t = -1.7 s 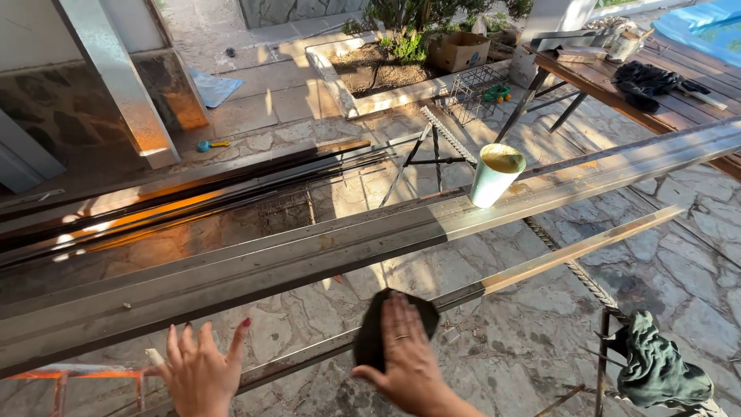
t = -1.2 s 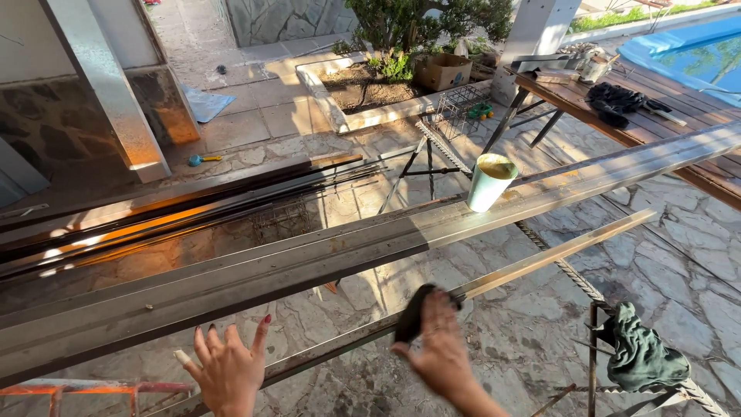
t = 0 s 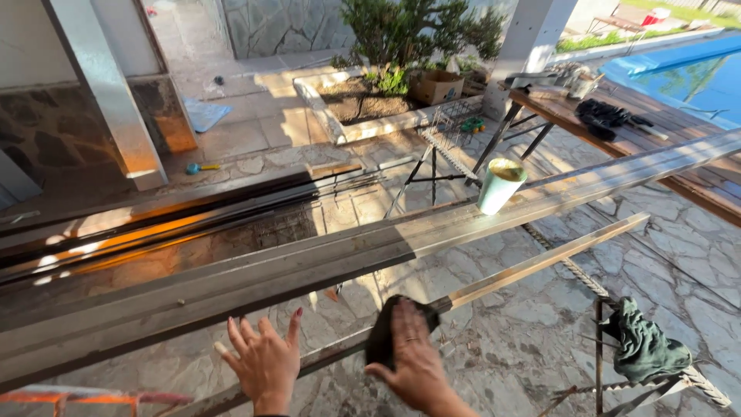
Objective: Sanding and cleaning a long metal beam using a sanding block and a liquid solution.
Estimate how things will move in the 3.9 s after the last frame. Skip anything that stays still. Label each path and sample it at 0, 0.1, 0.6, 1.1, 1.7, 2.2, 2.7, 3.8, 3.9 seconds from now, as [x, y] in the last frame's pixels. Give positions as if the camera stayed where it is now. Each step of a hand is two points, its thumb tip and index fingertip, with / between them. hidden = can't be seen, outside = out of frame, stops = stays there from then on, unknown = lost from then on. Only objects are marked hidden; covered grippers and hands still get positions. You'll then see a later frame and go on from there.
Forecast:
dark sandpaper sheet: [397, 327] [443, 296] [428, 308] [443, 299] [497, 271] [510, 271] [515, 268] [447, 298] [382, 344]
left hand: [300, 314]/[266, 325] [301, 314]/[269, 326] [296, 316]/[262, 328] [289, 316]/[257, 331] stops
right hand: [361, 369]/[398, 305] [420, 315]/[449, 277] [402, 336]/[430, 287] [409, 326]/[438, 282] [476, 283]/[480, 275] [488, 286]/[517, 258] [489, 271]/[520, 251] [418, 331]/[439, 279] [363, 394]/[381, 315]

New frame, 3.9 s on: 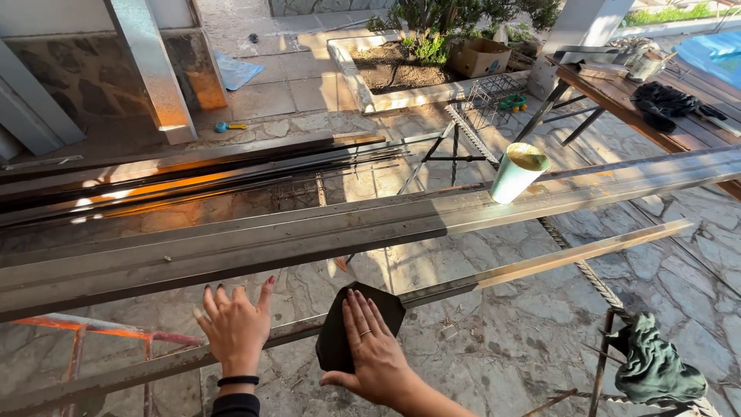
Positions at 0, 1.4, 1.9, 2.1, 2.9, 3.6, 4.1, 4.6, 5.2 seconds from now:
dark sandpaper sheet: [357, 324] [439, 285] [473, 279] [382, 314] [480, 270] [469, 273] [485, 271] [447, 281] [432, 293]
right hand: [330, 371]/[360, 295] [411, 306]/[452, 268] [447, 285]/[489, 258] [364, 351]/[398, 290] [453, 272]/[483, 256] [454, 297]/[468, 266] [465, 286]/[471, 272] [435, 301]/[462, 259] [402, 311]/[407, 274]

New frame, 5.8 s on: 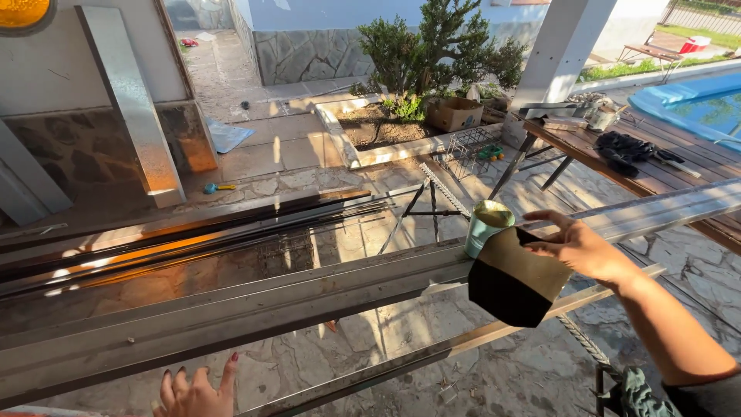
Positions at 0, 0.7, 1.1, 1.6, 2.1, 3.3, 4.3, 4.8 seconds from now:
dark sandpaper sheet: [516, 278] [543, 195] [527, 188] [527, 186] [522, 199] [497, 205] [483, 216] [489, 217]
right hand: [533, 251]/[521, 222] [558, 197]/[537, 165] [544, 192]/[522, 158] [531, 190]/[520, 164] [544, 180]/[519, 167] [520, 195]/[510, 196] [488, 222]/[483, 224] [487, 220]/[479, 215]

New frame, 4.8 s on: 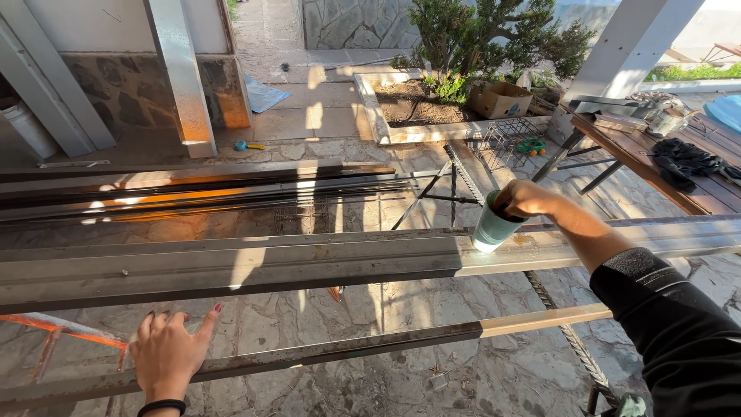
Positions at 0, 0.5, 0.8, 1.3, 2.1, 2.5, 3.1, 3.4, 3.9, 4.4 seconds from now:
dark sandpaper sheet: [506, 208] [509, 208] [535, 172] [405, 279] [368, 353] [402, 338] [444, 323] [308, 370] [326, 362] [309, 365]
left hand: [217, 314]/[186, 322] [217, 313]/[188, 320] [218, 313]/[189, 319] [222, 315]/[198, 319] stops
right hand: [503, 211]/[496, 205] [510, 204]/[508, 197] [538, 156]/[532, 153] [415, 268]/[395, 246] [324, 361]/[368, 316] [365, 346]/[389, 314] [411, 319]/[447, 303] [275, 380]/[315, 322] [299, 382]/[338, 326] [279, 390]/[322, 326]

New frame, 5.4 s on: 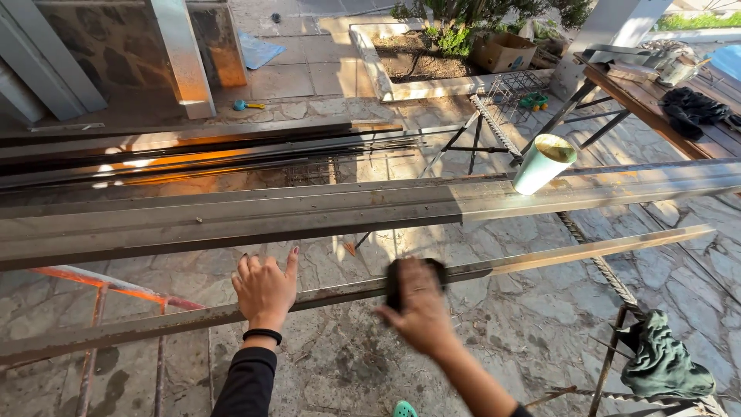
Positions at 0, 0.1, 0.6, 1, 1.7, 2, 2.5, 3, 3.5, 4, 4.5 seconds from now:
dark sandpaper sheet: [413, 284] [468, 277] [460, 282] [436, 288] [401, 293] [388, 291] [374, 296] [451, 270] [510, 255] [581, 248] [546, 260]
left hand: [294, 252]/[273, 262] [296, 252]/[275, 263] [297, 253]/[277, 263] [298, 252]/[277, 262] [294, 248]/[275, 264] [293, 245]/[276, 261] [291, 251]/[271, 262] [292, 252]/[267, 261] [292, 252]/[267, 260] [286, 250]/[265, 264] [221, 261]/[200, 272]
right hand: [381, 306]/[409, 257] [419, 286]/[458, 251] [407, 295]/[450, 257] [383, 310]/[427, 265] [361, 327]/[396, 269] [349, 322]/[385, 265] [343, 329]/[373, 265] [415, 297]/[440, 251] [473, 264]/[485, 264] [538, 240]/[568, 232] [507, 261]/[532, 238]

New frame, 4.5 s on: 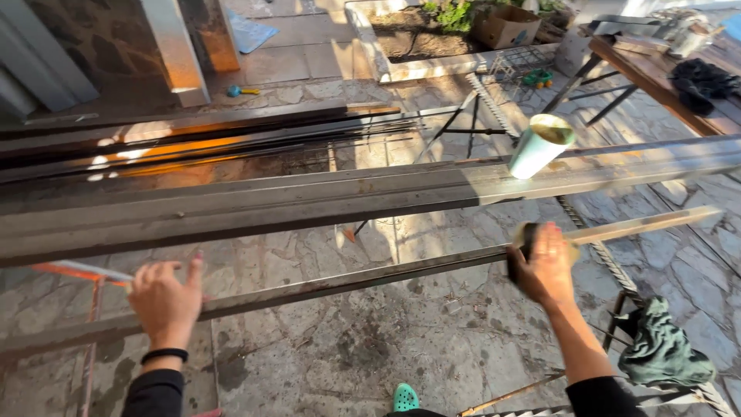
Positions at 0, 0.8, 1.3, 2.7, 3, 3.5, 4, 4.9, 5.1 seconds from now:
dark sandpaper sheet: [537, 249] [376, 279] [348, 282] [331, 290] [249, 303] [279, 312] [346, 283] [335, 287] [239, 322]
left hand: [202, 256]/[182, 267] [178, 255]/[164, 275] [175, 255]/[158, 273] [212, 274]/[203, 267] [203, 269]/[196, 256] stops
right hand: [496, 251]/[524, 226] [322, 311]/[362, 261] [297, 325]/[329, 264] [287, 293]/[339, 267] [216, 324]/[261, 274] [251, 331]/[296, 276] [292, 299]/[349, 263] [277, 303]/[331, 266] [197, 358]/[249, 290]

